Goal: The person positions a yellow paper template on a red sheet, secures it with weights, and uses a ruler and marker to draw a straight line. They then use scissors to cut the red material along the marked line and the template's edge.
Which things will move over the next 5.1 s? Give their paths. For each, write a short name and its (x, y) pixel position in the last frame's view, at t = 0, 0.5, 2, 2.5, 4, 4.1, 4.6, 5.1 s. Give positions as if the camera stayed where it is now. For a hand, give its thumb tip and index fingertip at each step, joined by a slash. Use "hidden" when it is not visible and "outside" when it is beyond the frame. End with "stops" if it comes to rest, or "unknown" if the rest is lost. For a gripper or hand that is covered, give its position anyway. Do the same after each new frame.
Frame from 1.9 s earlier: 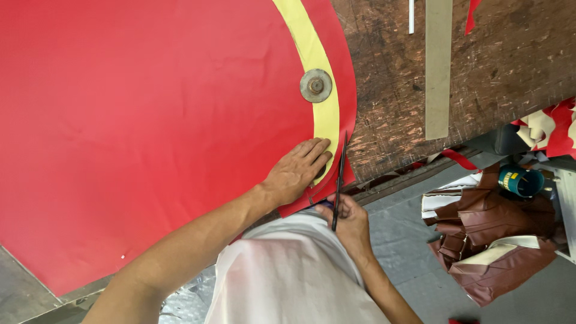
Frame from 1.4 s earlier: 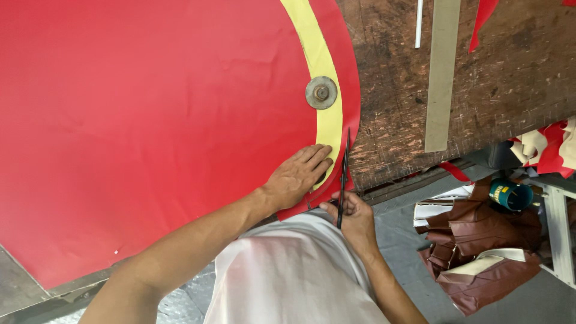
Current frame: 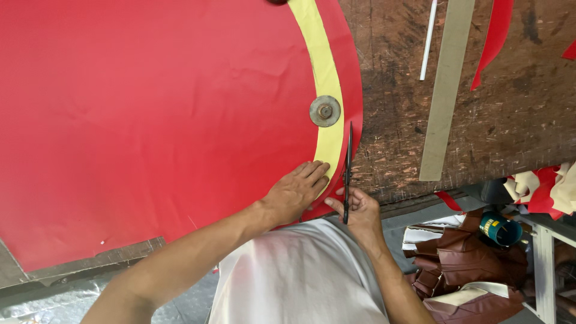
black scissors with red handle: (347, 176) (350, 174) (355, 142) (355, 131) (343, 97) (341, 96) (335, 84) (330, 68)
left hand: (314, 198)/(325, 178) (328, 146)/(335, 89) (324, 147)/(328, 93) (323, 147)/(326, 92) (299, 53)/outside (293, 53)/outside (290, 55)/outside (290, 54)/outside
right hand: (327, 201)/(336, 194) (330, 200)/(338, 192) (340, 175)/(349, 168) (343, 164)/(350, 155) (334, 132)/(340, 123) (330, 129)/(337, 119) (325, 116)/(330, 107) (322, 102)/(328, 94)

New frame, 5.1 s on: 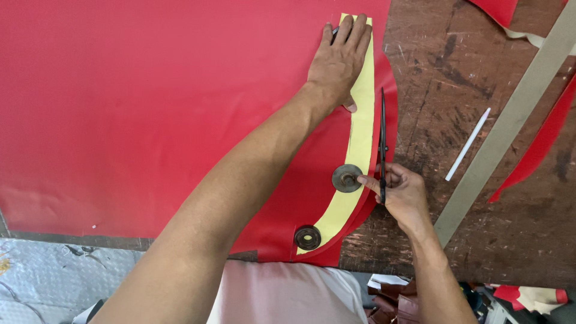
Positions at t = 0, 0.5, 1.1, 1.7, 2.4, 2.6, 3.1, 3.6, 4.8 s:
black scissors with red handle: (383, 148) (383, 137) (384, 122) (384, 108) (383, 93) (381, 79) (381, 67) (383, 58) (357, 236)
large ball bearing weight: (338, 38) (338, 38) (338, 38) (338, 38) (338, 38) (338, 38) (338, 38) (338, 38) (382, 9)
left hand: (348, 114)/(365, 25) (347, 114)/(364, 23) (347, 110)/(365, 22) (347, 109)/(365, 20) (346, 108)/(363, 16) (345, 108)/(363, 15) (345, 105)/(365, 13) (347, 104)/(366, 13) (383, 37)/outside
right hand: (362, 180)/(370, 169) (363, 169)/(372, 157) (363, 156)/(371, 146) (363, 145)/(372, 135) (360, 129)/(372, 120) (358, 118)/(370, 110) (358, 105)/(368, 98) (358, 96)/(370, 92) (336, 260)/(344, 249)

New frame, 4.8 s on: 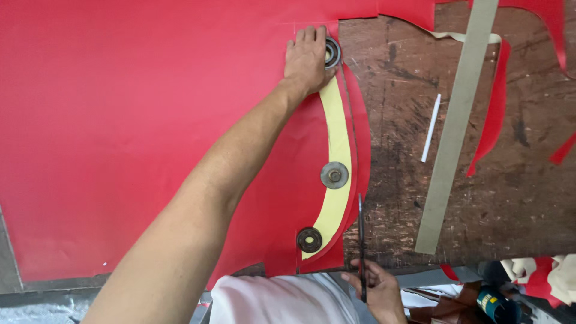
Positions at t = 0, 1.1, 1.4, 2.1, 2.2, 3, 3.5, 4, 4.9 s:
black scissors with red handle: (362, 249) (401, 181) (356, 157) (344, 145) (342, 146) (345, 189) (302, 227) (325, 228) (286, 287)
small dark bearing weight: (310, 239) (310, 239) (310, 239) (310, 239) (310, 239) (310, 239) (308, 232) (330, 232) (320, 242)
grey metal disc weight: (335, 176) (335, 176) (335, 176) (335, 162) stops
long red offcut strip with wide end: (364, 167) (374, 172) (379, 162) stops
left hand: (334, 71)/(323, 31) (328, 198)/(330, 150) (328, 196)/(328, 140) (327, 193)/(323, 133) (327, 193)/(324, 133) (327, 199)/(320, 150) (313, 218)/(321, 164) (314, 218)/(320, 164) (282, 239)/(282, 227)
right hand: (346, 278)/(353, 266) (376, 200)/(399, 200) (340, 186)/(362, 169) (336, 168)/(354, 152) (335, 167)/(352, 151) (325, 211)/(349, 193) (295, 244)/(319, 219) (321, 239)/(341, 219) (265, 319)/(274, 304)

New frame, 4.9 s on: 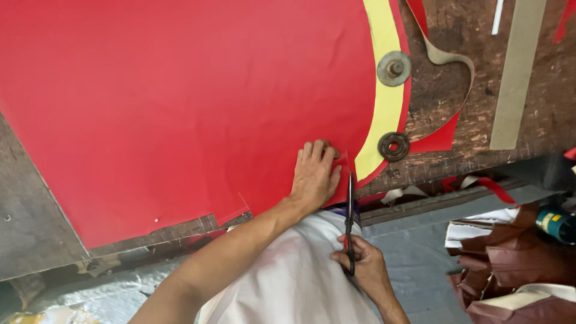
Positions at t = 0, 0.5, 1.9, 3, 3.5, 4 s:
black scissors with red handle: (349, 222) (326, 212) (316, 200) (330, 193) (342, 189) (351, 183)
left hand: (339, 168)/(337, 154) (334, 175)/(330, 162) (323, 174)/(329, 165) (325, 173)/(332, 164) (329, 173)/(336, 163) (332, 173)/(339, 163)
right hand: (332, 255)/(338, 241) (303, 237)/(307, 227) (288, 217)/(294, 217) (303, 211)/(312, 209) (316, 210)/(324, 209) (325, 206)/(333, 204)

